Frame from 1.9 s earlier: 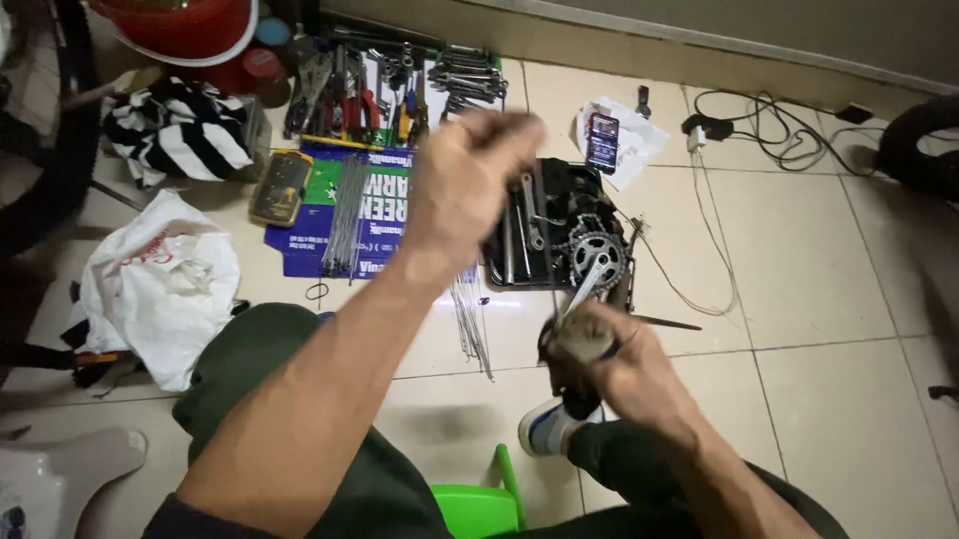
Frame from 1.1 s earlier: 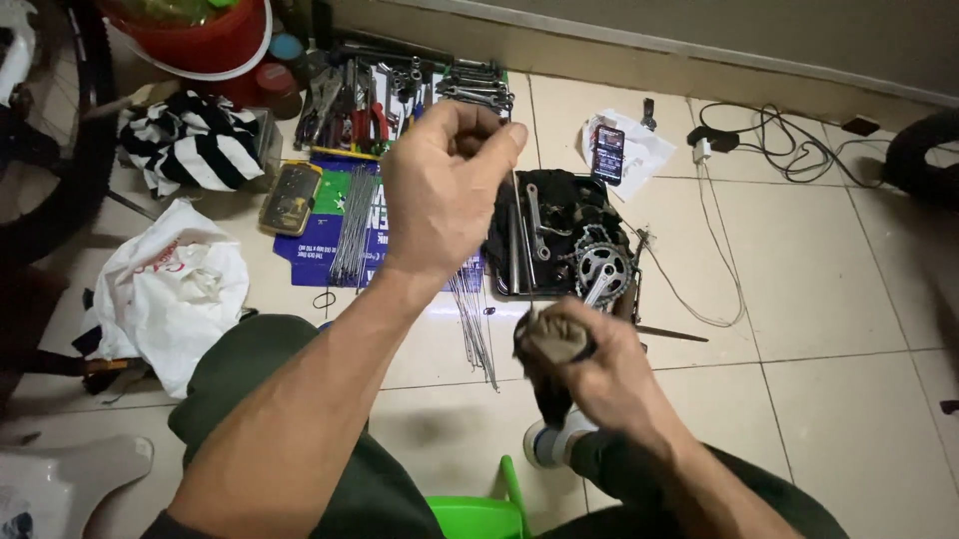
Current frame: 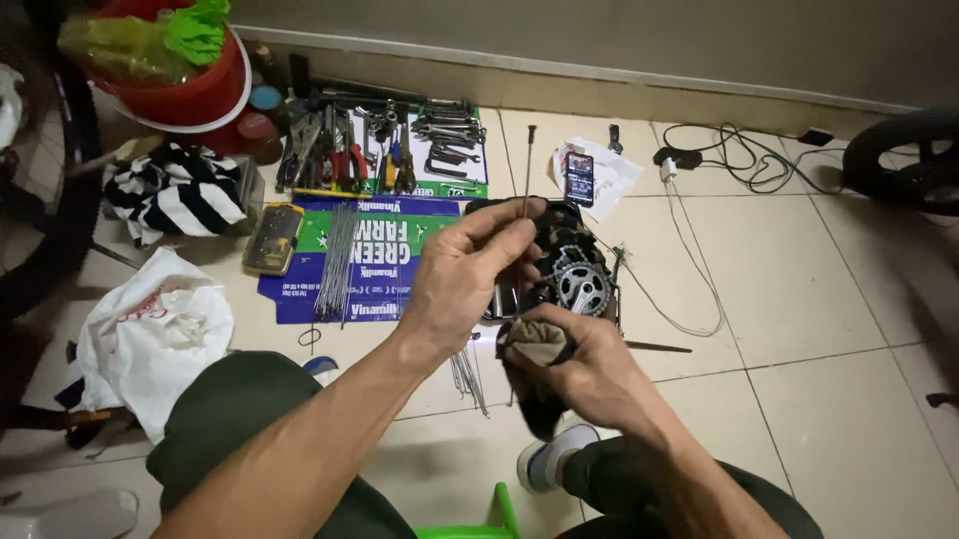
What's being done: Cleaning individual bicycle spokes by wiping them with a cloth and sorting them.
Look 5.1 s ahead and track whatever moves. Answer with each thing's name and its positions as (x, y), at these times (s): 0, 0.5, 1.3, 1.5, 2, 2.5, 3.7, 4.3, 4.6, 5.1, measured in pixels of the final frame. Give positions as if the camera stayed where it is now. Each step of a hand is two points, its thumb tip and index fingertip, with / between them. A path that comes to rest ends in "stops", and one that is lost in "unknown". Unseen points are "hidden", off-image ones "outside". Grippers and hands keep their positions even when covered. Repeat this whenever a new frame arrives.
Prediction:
camouflage cloth rag: (535, 364) (652, 295) (606, 349) (623, 330) (600, 364) (601, 348) (627, 324) (588, 322) (533, 347) (548, 374)
thin metal bicycle spoke: (523, 262) (541, 274) (482, 293) (503, 300) (489, 303) (489, 310) (504, 301) (495, 347) (529, 295) (483, 267)
left hand: (529, 224)/(537, 202) (538, 276)/(554, 266) (544, 304)/(534, 309) (541, 307)/(531, 313) (549, 316)/(531, 325) (540, 314)/(532, 318) (538, 304)/(532, 312) (544, 279)/(556, 276) (530, 256)/(528, 245) (434, 180)/(436, 174)
right hand: (501, 371)/(496, 342) (637, 284)/(656, 235) (589, 318)/(592, 323) (611, 310)/(615, 282) (581, 326)/(584, 321) (574, 341)/(572, 310) (646, 288)/(645, 288) (613, 281)/(603, 279) (541, 321)/(531, 300) (529, 383)/(525, 358)

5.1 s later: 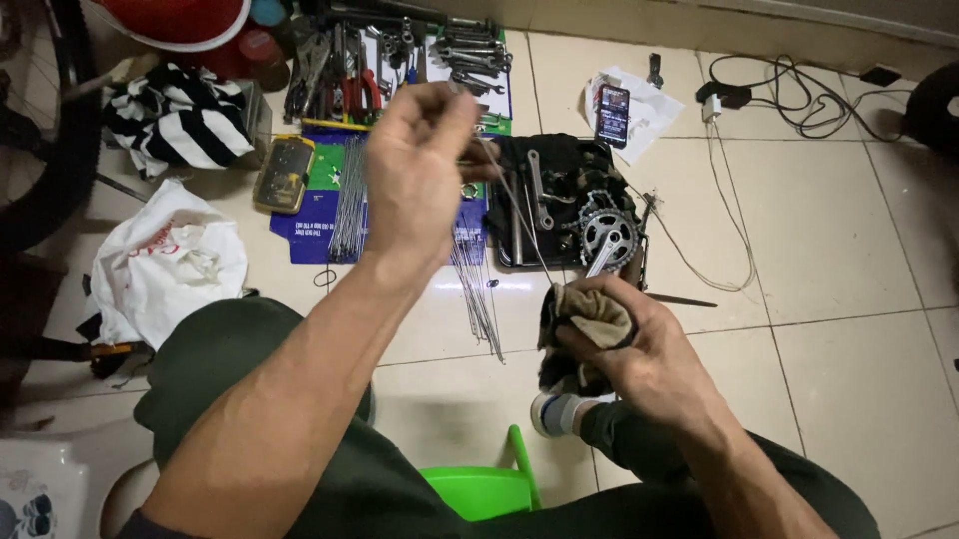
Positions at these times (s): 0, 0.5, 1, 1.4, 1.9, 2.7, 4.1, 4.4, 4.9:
camouflage cloth rag: (581, 329) (699, 282) (772, 262) (662, 266) (655, 278) (683, 262) (756, 252) (726, 259) (733, 254)
thin metal bicycle spoke: (517, 210) (500, 193) (576, 268) (706, 218) (715, 225) (724, 210) (718, 243) (710, 245) (709, 241)
left hand: (465, 103)/(467, 96) (512, 180)/(488, 164) (575, 268)/(585, 266) (610, 282)/(612, 275) (609, 280)/(617, 276) (607, 279)/(627, 276) (593, 290)/(612, 290) (580, 297)/(599, 295) (588, 297)/(605, 298)
right hand: (561, 338)/(556, 311) (700, 267)/(699, 241) (857, 202)/(841, 191) (699, 207)/(688, 205) (658, 236)/(656, 218) (708, 205)/(708, 209) (783, 174)/(793, 186) (745, 194)/(762, 207) (760, 176)/(769, 188)

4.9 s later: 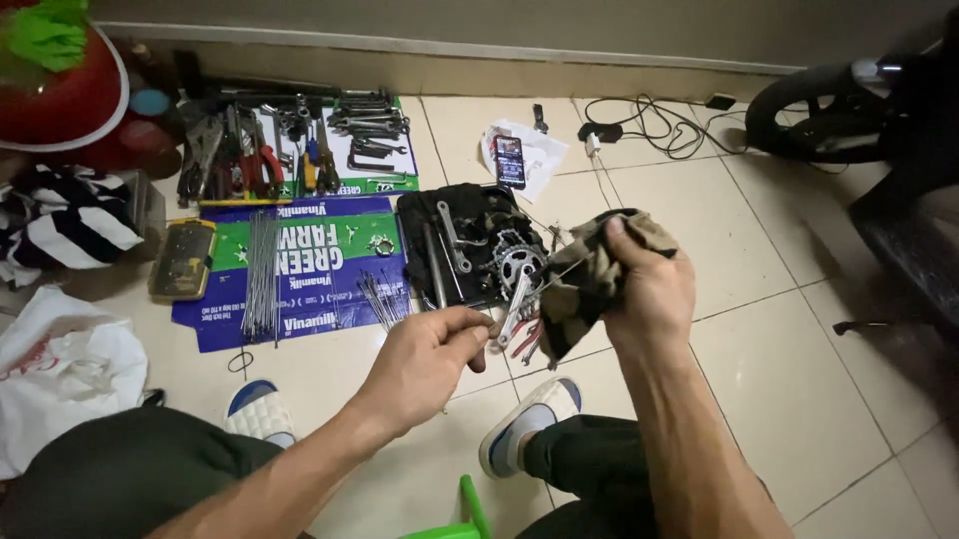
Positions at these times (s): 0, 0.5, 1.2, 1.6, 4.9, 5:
camouflage cloth rag: (593, 277) (520, 309) (465, 379) (462, 348) hidden hidden
thin metal bicycle spoke: (572, 269) (549, 254) (445, 264) (412, 235) hidden hidden
left hand: (481, 337)/(500, 334) (485, 320)/(484, 311) (465, 283)/(465, 261) (431, 245)/(432, 232) (398, 349)/(395, 351) (401, 338)/(399, 340)
right hand: (598, 210)/(607, 219) (507, 274)/(516, 265) (425, 399)/(425, 371) (429, 365)/(431, 341) unknown

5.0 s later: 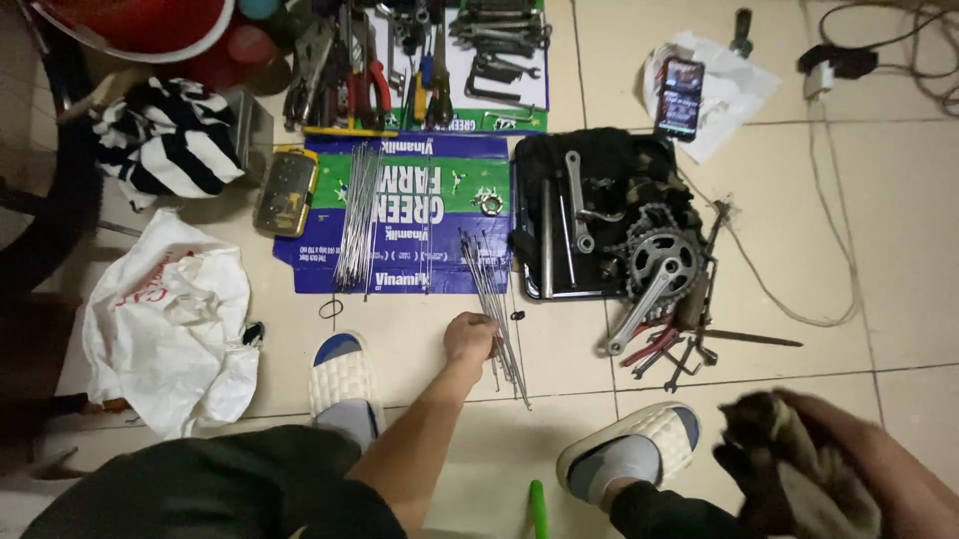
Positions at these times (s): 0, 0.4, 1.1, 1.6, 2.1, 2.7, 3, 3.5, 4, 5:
camouflage cloth rag: hidden (848, 434) (889, 435) (896, 469) outside (721, 517) (851, 479) (866, 489) outside (897, 458)
thin metal bicycle spoke: (493, 332) (592, 266) (848, 433) (883, 456) (918, 424) (912, 472) (853, 464) (835, 454) (788, 424) (734, 415)
left hand: (493, 323)/(490, 322) (579, 306)/(582, 301) (647, 504)/(657, 498) (647, 502)/(671, 517) (655, 459)/(679, 454) (675, 524)/(708, 521) (656, 514)/(677, 513) (643, 484)/(657, 465) (570, 459)/(597, 461) (578, 447)/(569, 448)

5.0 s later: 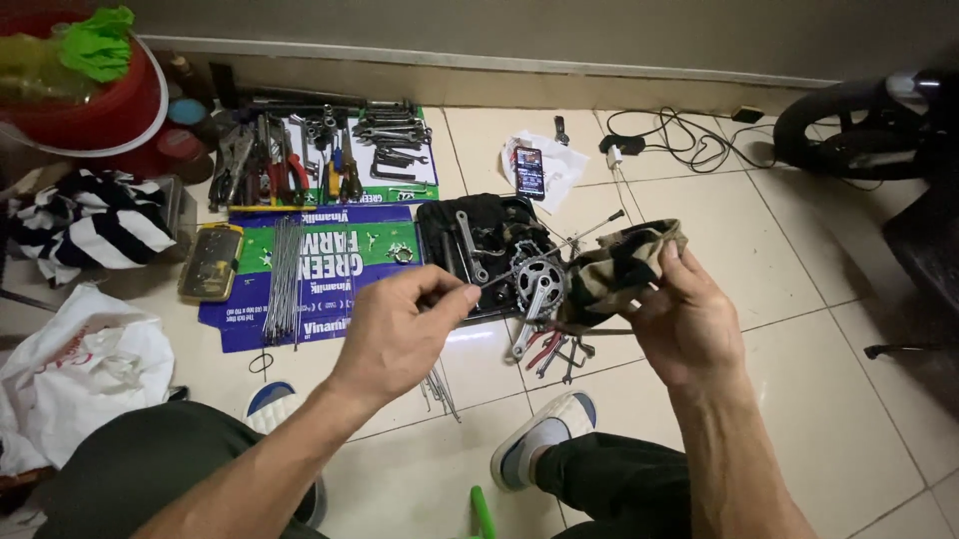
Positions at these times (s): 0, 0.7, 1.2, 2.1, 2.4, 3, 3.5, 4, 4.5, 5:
camouflage cloth rag: (617, 273) (530, 358) (531, 382) (525, 336) (525, 348) (536, 385) (548, 360) (533, 389) (558, 334) (526, 344)
thin metal bicycle spoke: (539, 255) (523, 366) (457, 265) (397, 189) (421, 213) (469, 245) (472, 252) (469, 262) (425, 201) (441, 199)
left hand: (474, 293)/(471, 305) (533, 271)/(530, 257) (423, 179)/(429, 167) (449, 221)/(463, 217) (451, 223)/(461, 219) (490, 248)/(486, 224) (474, 237)/(468, 226) (471, 246)/(481, 234) (442, 208)/(454, 188) (467, 226)/(487, 210)
right hand: (661, 242)/(638, 227) (512, 311)/(506, 311) (509, 367)/(509, 371) (539, 295)/(525, 275) (507, 351)/(518, 299) (514, 366)/(507, 345) (528, 335)/(535, 317) (518, 342)/(504, 321) (567, 290)/(554, 280) (510, 306)/(517, 287)

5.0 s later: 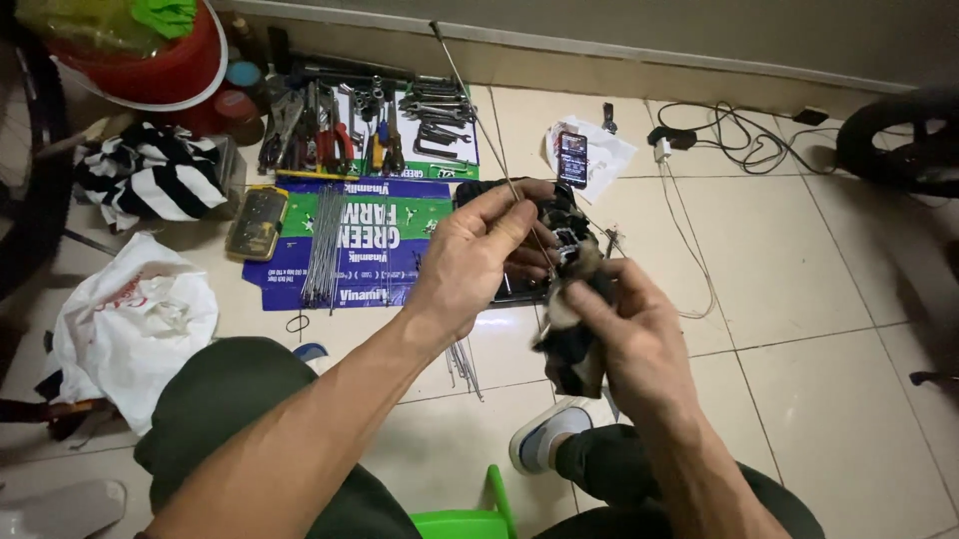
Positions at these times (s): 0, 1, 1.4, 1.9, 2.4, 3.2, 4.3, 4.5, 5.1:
camouflage cloth rag: (575, 326) (658, 301) (602, 317) (719, 294) (624, 318) (584, 341) (521, 382) (544, 368) (600, 319)
thin metal bicycle spoke: (503, 172) (678, 260) (693, 239) (676, 285) (687, 261) (621, 274) (516, 222) (531, 247) (546, 339)
left hand: (528, 202)/(549, 187) (570, 310)/(579, 318) (564, 319)/(584, 310) (546, 331)/(570, 326) (539, 319)/(565, 309) (570, 284)/(569, 265) (531, 230)/(524, 216) (544, 249)/(543, 240) (572, 323)/(579, 307)
right hand: (564, 287)/(570, 269) (689, 252)/(685, 249) (615, 279)/(619, 272) (777, 241)/(781, 239) (664, 265)/(667, 257) (569, 306)/(577, 290) (495, 370)/(502, 367) (525, 337)/(530, 329) (601, 263)/(590, 277)

